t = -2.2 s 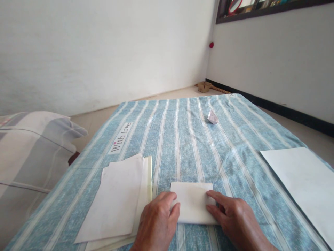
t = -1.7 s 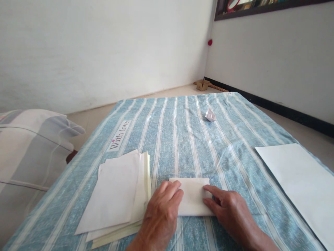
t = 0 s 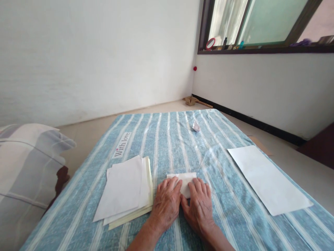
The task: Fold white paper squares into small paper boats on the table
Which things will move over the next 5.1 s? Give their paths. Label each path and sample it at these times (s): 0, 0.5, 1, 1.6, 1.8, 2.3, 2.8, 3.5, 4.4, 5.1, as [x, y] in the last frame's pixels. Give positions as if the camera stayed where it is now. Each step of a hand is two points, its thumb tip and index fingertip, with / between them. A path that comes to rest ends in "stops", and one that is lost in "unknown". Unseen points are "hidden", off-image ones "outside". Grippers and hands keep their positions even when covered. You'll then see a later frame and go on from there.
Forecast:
left hand: [178, 193]/[182, 183] [175, 196]/[182, 184] [173, 198]/[182, 186] [166, 200]/[180, 186] [163, 201]/[179, 187] [160, 202]/[179, 188] [164, 201]/[179, 188] [180, 227]/[184, 201] [170, 221]/[170, 204] [175, 205]/[179, 196]
right hand: [186, 194]/[187, 186] [191, 197]/[188, 187] [195, 196]/[190, 186] [204, 196]/[198, 187] [204, 195]/[198, 187] [205, 196]/[199, 188] [209, 200]/[199, 191] [192, 214]/[183, 201] [203, 210]/[202, 197] [197, 197]/[194, 196]

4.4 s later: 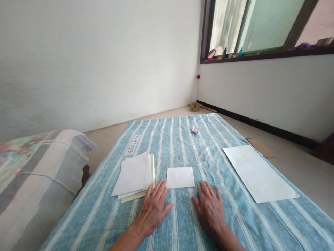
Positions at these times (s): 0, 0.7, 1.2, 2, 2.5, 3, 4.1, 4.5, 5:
folded white paper: [181, 177] [180, 176] [183, 188] [188, 181] [187, 178] [185, 173] stops
left hand: [168, 203]/[170, 191] [173, 191]/[177, 185] [176, 188]/[180, 188] [184, 176]/[189, 172] [176, 189]/[185, 187] [178, 178]/[182, 180] [178, 175]/[178, 163] [179, 177]/[181, 176] [179, 177]/[182, 178]
right hand: [196, 196]/[196, 187] [191, 185]/[189, 185] [186, 208]/[183, 208] [193, 193]/[187, 190] [190, 189]/[187, 193] [191, 176]/[190, 182] [191, 169]/[192, 166] stops

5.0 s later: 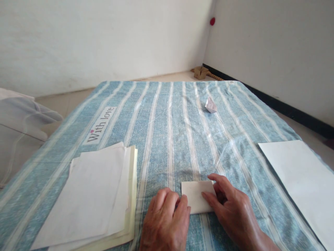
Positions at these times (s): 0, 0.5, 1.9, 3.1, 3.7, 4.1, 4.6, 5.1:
left hand: [184, 206]/[189, 203] [183, 208]/[188, 200] [186, 203]/[189, 195] [174, 209]/[182, 207] [186, 218]/[186, 217] [182, 214]/[187, 224] [180, 207]/[181, 211] [176, 210]/[179, 207]
right hand: [208, 187]/[207, 180] [207, 188]/[207, 181] [213, 187]/[210, 180] [193, 221]/[191, 198] [194, 221]/[191, 198] [191, 219]/[190, 198] [187, 219]/[188, 197] [189, 220]/[189, 197]

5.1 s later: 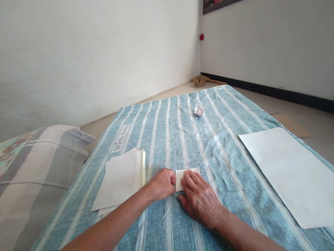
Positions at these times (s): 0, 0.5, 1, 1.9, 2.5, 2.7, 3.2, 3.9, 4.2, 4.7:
left hand: [172, 190]/[173, 187] [176, 190]/[178, 184] [179, 191]/[177, 182] [180, 193]/[179, 181] [178, 195]/[178, 181] [178, 196]/[178, 181] [177, 196]/[179, 182] [186, 193]/[179, 181] [184, 193]/[178, 180] [180, 185]/[179, 176]
right hand: [180, 195]/[181, 181] [182, 195]/[181, 179] [182, 195]/[180, 179] [188, 207]/[185, 191] [206, 201]/[202, 189] [208, 198]/[207, 186] [187, 211]/[184, 191] [199, 203]/[194, 188] [201, 203]/[195, 187] [207, 200]/[206, 185]

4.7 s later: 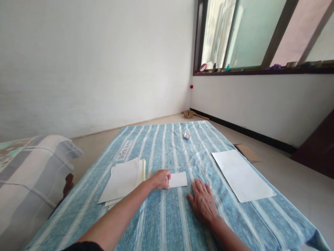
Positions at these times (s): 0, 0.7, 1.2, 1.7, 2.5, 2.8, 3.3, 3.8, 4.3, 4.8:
folded white paper: [178, 180] [179, 180] [180, 183] [179, 200] [181, 210] [181, 208] [182, 209] [180, 205] stops
left hand: [172, 185]/[172, 181] [174, 176]/[171, 173] [173, 189]/[174, 192] [172, 215]/[177, 209] [169, 219]/[176, 221] [171, 221]/[177, 222] [171, 222]/[177, 222] [171, 217]/[176, 220] [172, 213]/[175, 219] [173, 212]/[176, 216]
right hand: [191, 194]/[191, 184] [197, 202]/[196, 192] [198, 198]/[197, 185] [189, 208]/[184, 214] [200, 223]/[192, 218] [188, 230]/[181, 224] [184, 230]/[180, 233] [186, 215]/[186, 227] [188, 211]/[191, 226] [187, 210]/[191, 225]

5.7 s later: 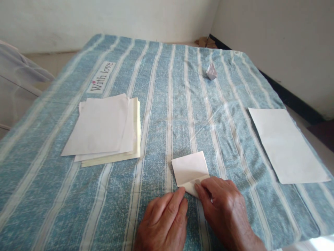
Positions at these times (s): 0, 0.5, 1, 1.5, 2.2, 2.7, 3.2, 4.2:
left hand: [182, 220]/[191, 208] [181, 217]/[189, 204] [180, 214]/[188, 200] [180, 212]/[187, 199] [181, 211]/[188, 197] [181, 213]/[188, 199] [181, 213]/[188, 201] [179, 212]/[185, 197]
right hand: [203, 183]/[204, 201] [202, 185]/[204, 202] [202, 184]/[204, 202] [202, 183]/[204, 199] [202, 183]/[204, 192] [202, 184]/[204, 199] [201, 186]/[203, 200] [200, 188]/[199, 190]

